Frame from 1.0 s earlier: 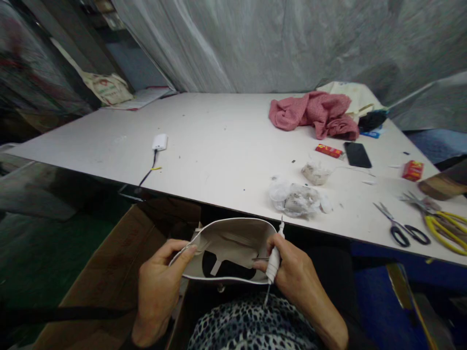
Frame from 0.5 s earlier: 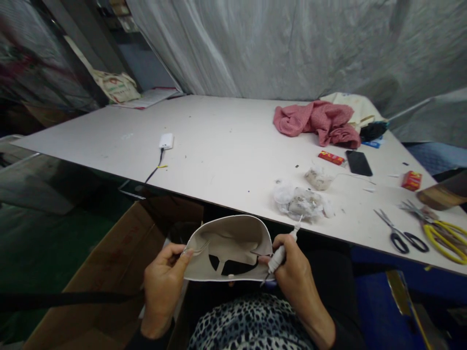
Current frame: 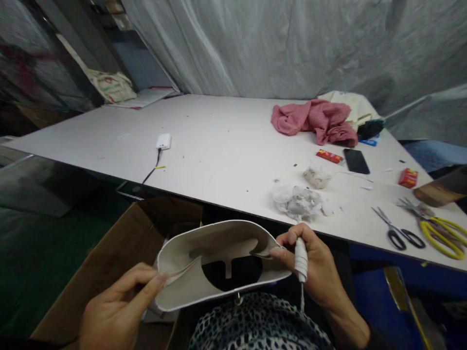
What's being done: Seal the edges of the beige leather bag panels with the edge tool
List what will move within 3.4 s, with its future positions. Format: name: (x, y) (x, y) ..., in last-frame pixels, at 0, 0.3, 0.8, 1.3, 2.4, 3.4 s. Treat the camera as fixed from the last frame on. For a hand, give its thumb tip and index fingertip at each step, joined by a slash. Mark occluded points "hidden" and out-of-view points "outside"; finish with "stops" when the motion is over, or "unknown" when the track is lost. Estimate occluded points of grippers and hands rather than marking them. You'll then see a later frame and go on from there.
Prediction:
beige leather bag: (223, 264) (224, 279) (234, 288) (222, 259) (285, 242) (273, 259)
white-wrapped edge tool: (301, 261) (295, 267) (293, 255) (322, 241) (341, 224) (327, 230)
left hand: (166, 272)/(162, 284) (178, 249)/(169, 265) (265, 257)/(278, 239) (256, 208)/(253, 210) (289, 232)/(281, 235) (286, 239)/(282, 239)
right hand: (270, 249)/(288, 246) (265, 258)/(286, 255) (268, 242)/(284, 244) (305, 221)/(297, 216) (319, 209)/(316, 208) (305, 224)/(299, 233)

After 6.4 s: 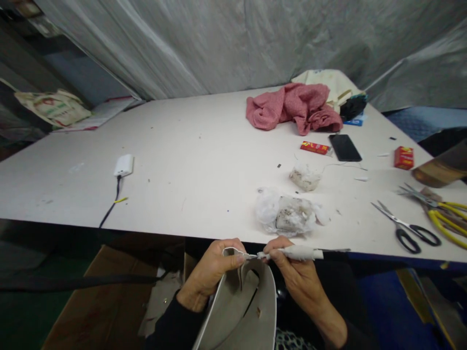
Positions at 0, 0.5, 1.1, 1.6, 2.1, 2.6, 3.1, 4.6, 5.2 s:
beige leather bag: (242, 306) (241, 305) (243, 305) (236, 311) (208, 321) (202, 330) (203, 329) outside outside
white-wrapped edge tool: (298, 253) (288, 243) (287, 254) (315, 285) (374, 326) outside (250, 331) outside outside
left hand: (248, 258)/(242, 261) (248, 256)/(243, 259) (248, 254)/(243, 257) (246, 254)/(239, 257) (181, 243)/(178, 240) (165, 273)/(163, 270) (161, 311)/(162, 310) outside (74, 342)/(89, 342)
right hand: (271, 248)/(266, 257) (265, 241)/(261, 252) (262, 250)/(259, 258) (280, 263)/(271, 256) (316, 264)/(301, 252) outside (244, 328)/(240, 321) outside outside

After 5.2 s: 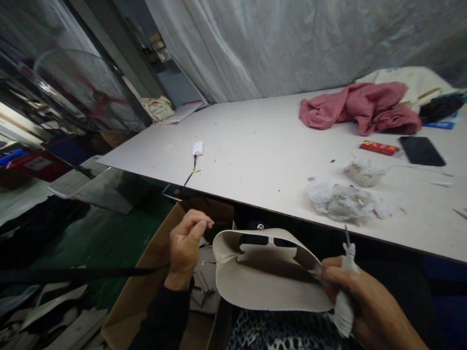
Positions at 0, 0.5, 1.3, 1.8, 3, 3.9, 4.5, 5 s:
beige leather bag: (271, 270) (277, 280) (305, 250) (317, 249) (313, 256) (312, 259) (309, 268) (304, 280)
white-wrapped edge tool: (345, 303) (349, 261) (425, 243) (409, 225) (400, 237) (379, 225) (395, 256) (338, 257)
left hand: (206, 220)/(211, 224) (314, 262)/(333, 241) (326, 221)/(322, 223) (332, 231)/(332, 233) (333, 232)/(334, 233) (331, 238)/(330, 236) (327, 240)/(325, 240) (321, 241)/(324, 245)
right hand: (338, 293)/(324, 291) (325, 244)/(332, 243) (387, 216)/(384, 213) (373, 207)/(370, 208) (361, 223)/(351, 232) (349, 218)/(343, 233) (362, 229)/(351, 221) (320, 242)/(325, 247)

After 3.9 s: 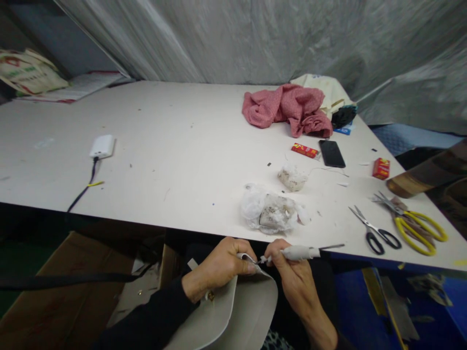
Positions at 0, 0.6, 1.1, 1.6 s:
beige leather bag: (233, 311) (228, 330) outside outside
white-wrapped edge tool: (298, 253) (308, 297) (260, 302) (261, 309)
left hand: (257, 271)/(256, 269) (251, 279)/(250, 277) (245, 283)/(248, 287) (240, 287)/(242, 263)
right hand: (272, 249)/(268, 264) (281, 265)/(273, 254) (243, 286)/(248, 289) (243, 291)/(242, 290)

